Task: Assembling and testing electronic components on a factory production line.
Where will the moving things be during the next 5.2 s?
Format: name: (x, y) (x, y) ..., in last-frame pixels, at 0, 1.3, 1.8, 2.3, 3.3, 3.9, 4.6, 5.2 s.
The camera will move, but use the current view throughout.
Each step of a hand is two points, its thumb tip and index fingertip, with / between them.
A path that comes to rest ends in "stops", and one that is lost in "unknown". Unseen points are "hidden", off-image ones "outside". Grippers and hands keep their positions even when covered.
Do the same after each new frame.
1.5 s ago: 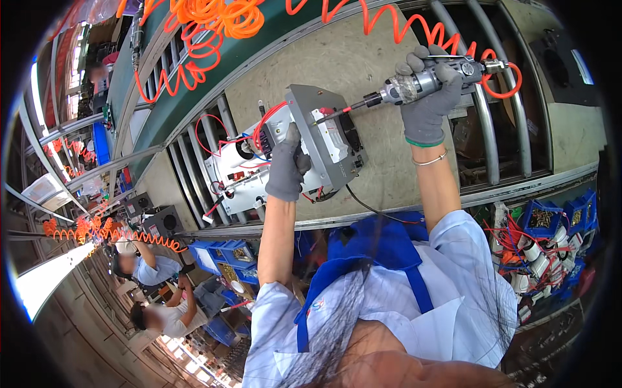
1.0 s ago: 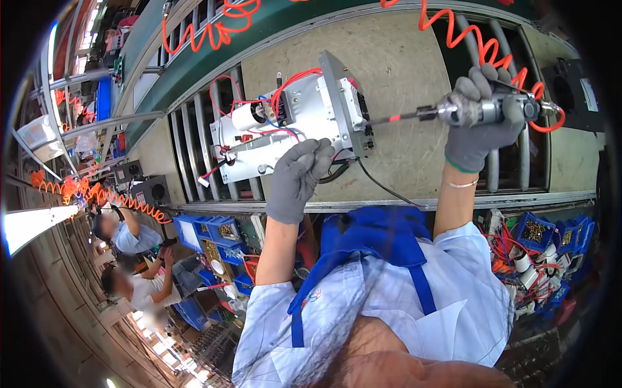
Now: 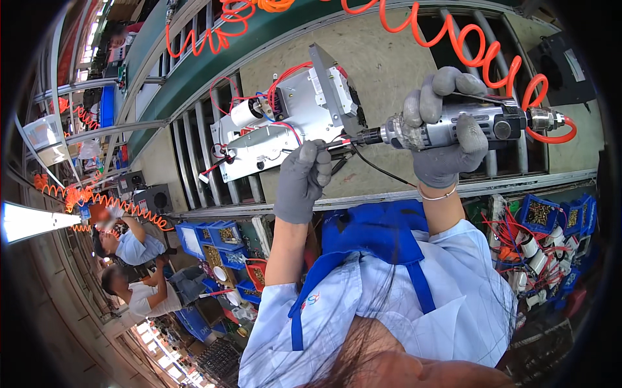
silver pneumatic screwdriver: (449, 128) (421, 86) (417, 81) (413, 86) (420, 77) (444, 73) (395, 143) (395, 143)
grey metal electronics chassis with wiring: (287, 118) (301, 120) (301, 123) (293, 122) (298, 131) (284, 124) (284, 124) (312, 111)
left hand: (306, 143)/(323, 144) (284, 96)/(302, 95) (284, 100)/(302, 98) (279, 105)/(298, 105) (292, 101)/(310, 100) (320, 109)/(319, 103) (326, 160)/(328, 157) (267, 165)/(260, 161)
right hand: (469, 129)/(466, 79) (433, 65)/(429, 56) (429, 62)/(426, 52) (428, 63)/(424, 55) (428, 58)/(422, 49) (448, 57)/(440, 56) (419, 106)/(430, 88) (382, 138)/(390, 131)

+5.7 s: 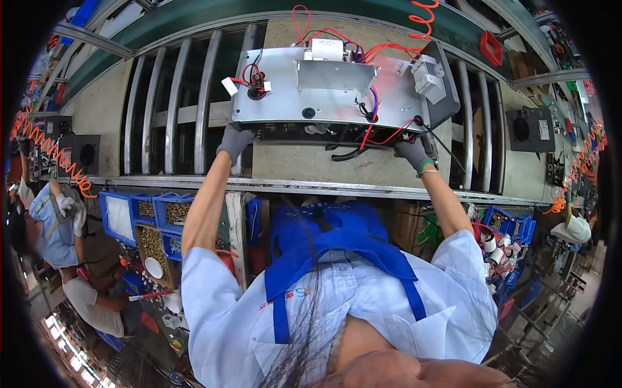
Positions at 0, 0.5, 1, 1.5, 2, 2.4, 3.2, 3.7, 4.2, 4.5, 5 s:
grey metal electronics chassis with wiring: (335, 92) (328, 70) (333, 79) (338, 77) (329, 79) (328, 84) (320, 128) (322, 132) (318, 129) (318, 129) (320, 116)
black-handled cutting pliers: (348, 151) (348, 151) (364, 145) hidden hidden hidden hidden hidden hidden hidden hidden
left hand: (253, 132)/(251, 123) (240, 78)/(231, 84) (354, 157)/(350, 144) (234, 199)/(227, 188) (174, 186)/(157, 187) (304, 128)/(285, 114) (317, 120)/(314, 98) (338, 114)/(333, 112) (336, 127)/(332, 133) (323, 131)/(321, 127) (322, 128)/(314, 124)
right hand: (396, 141)/(395, 139) (414, 94)/(415, 90) (416, 103)/(417, 104) (420, 103)/(418, 101) (416, 103)/(418, 99) (411, 111)/(411, 104) (409, 136)/(412, 124) (392, 127)/(406, 103) (391, 127)/(403, 105) stops

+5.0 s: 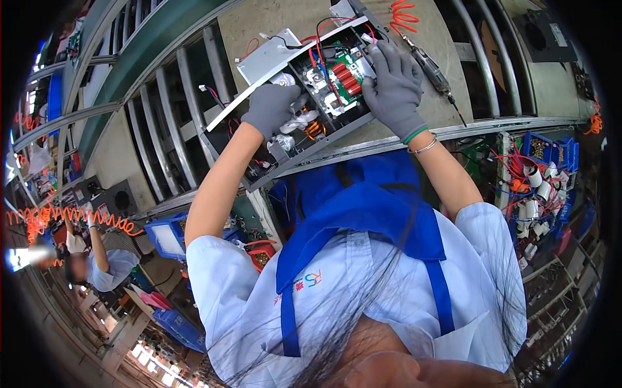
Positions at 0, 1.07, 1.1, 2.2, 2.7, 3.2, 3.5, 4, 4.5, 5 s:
left hand: (303, 102)/(293, 100) (286, 115)/(288, 103) (287, 120)/(288, 108) (309, 117)/(306, 112) (253, 100)/(247, 93) (412, 61)/(398, 47) (442, 75)/(435, 61) (426, 68)/(420, 56) (494, 133)/(509, 106) (366, 106)/(356, 90)
right hand: (372, 78)/(375, 49) (365, 84)/(372, 56) (356, 88)/(362, 62) (355, 118)/(366, 114) (533, 229)/(533, 231) (524, 236)/(523, 236) (524, 234)/(521, 238) (546, 256)/(546, 253) (582, 212)/(582, 205) (351, 59)/(338, 69)

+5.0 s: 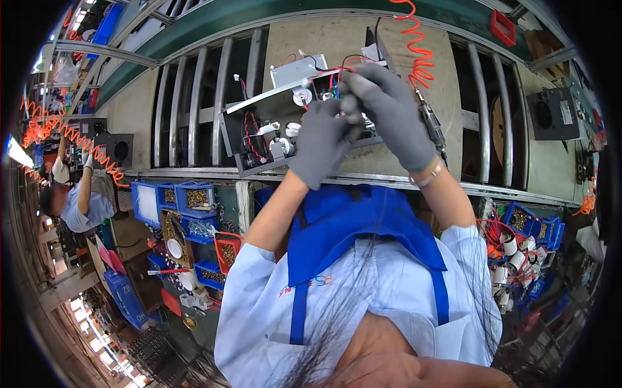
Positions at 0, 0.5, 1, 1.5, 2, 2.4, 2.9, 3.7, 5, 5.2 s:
left hand: (361, 127)/(357, 114) (323, 91)/(339, 91) (313, 106)/(323, 105) (328, 112)/(340, 117) (260, 110)/(257, 112) (311, 143)/(316, 136) (317, 148)/(308, 143) (314, 140)/(307, 137) (309, 134)/(310, 127) (308, 138)/(309, 134)
right hand: (356, 80)/(345, 87) (340, 85)/(338, 84) (339, 139)/(340, 125) (342, 143)/(345, 140) (336, 133)/(343, 137) (314, 148)/(326, 152) (348, 127)/(360, 133) (343, 133)/(356, 138) (340, 135)/(352, 139) (339, 137)/(353, 144)

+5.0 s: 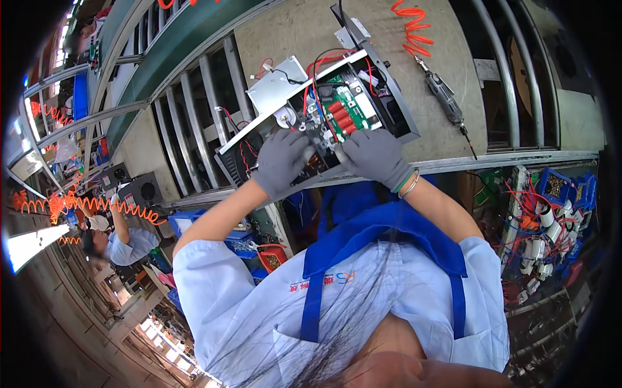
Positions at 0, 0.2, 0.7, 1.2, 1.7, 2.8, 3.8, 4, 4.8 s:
left hand: (308, 154)/(307, 146) (310, 156)/(310, 151) (310, 162)/(307, 150) (304, 150)/(298, 134) (305, 120)/(298, 102) (321, 122)/(294, 101) (316, 108)/(291, 87) (316, 108)/(289, 89) (316, 98)/(279, 97)
right hand: (340, 151)/(354, 151) (340, 153)/(357, 157) (337, 154)/(352, 157) (341, 145)/(345, 137) (328, 96)/(335, 87) (329, 103)/(330, 89) (330, 97)/(321, 89) (334, 99)/(325, 89) (341, 112)/(326, 95)

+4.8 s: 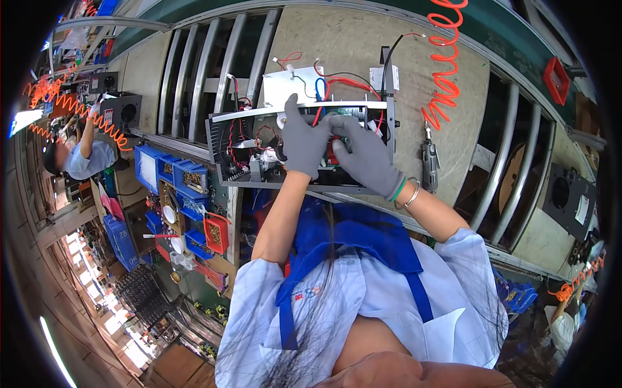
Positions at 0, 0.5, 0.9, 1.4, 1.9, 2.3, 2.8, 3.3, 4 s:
left hand: (326, 117)/(294, 98) (320, 121)/(296, 104) (319, 122)/(289, 102) (321, 123)/(289, 102) (323, 133)/(288, 103) (325, 128)/(296, 100) (337, 121)/(310, 100) (335, 120)/(311, 100) (306, 113)/(305, 111)
right hand: (340, 142)/(335, 121) (340, 142)/(337, 117) (340, 133)/(333, 121) (337, 122)/(332, 117) (335, 119)/(333, 116) (335, 114)/(334, 109) (344, 113)/(335, 108) (348, 114)/(347, 110) (366, 133)/(365, 132)

